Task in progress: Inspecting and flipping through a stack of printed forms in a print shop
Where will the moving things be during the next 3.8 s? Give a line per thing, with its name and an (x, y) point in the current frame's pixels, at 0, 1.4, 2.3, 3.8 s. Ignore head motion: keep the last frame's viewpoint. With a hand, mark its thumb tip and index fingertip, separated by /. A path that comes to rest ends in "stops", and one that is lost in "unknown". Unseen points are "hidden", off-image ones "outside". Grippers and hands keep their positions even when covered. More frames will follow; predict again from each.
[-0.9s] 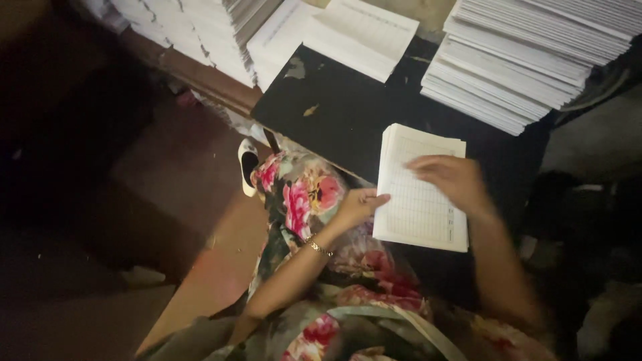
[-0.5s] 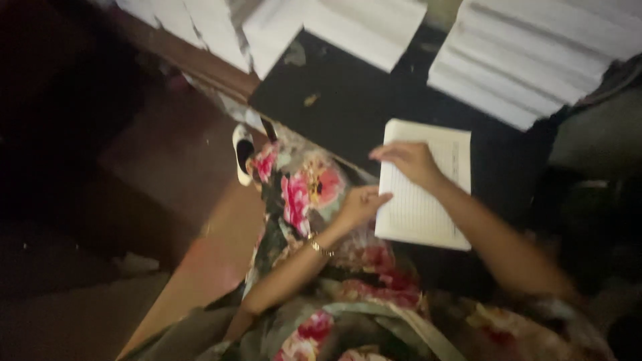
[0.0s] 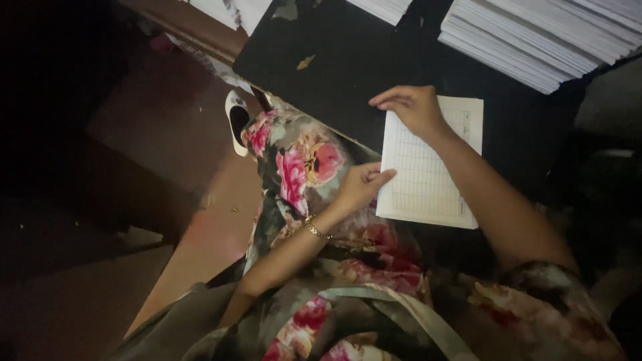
stack of printed forms: (430, 162) (425, 170) (349, 146) outside
left hand: (396, 173)/(396, 167) (394, 171)/(393, 180) (339, 184)/(342, 202) (338, 178)/(358, 180)
right hand: (378, 104)/(373, 100) (408, 106)/(400, 75) (389, 164)/(401, 142) outside

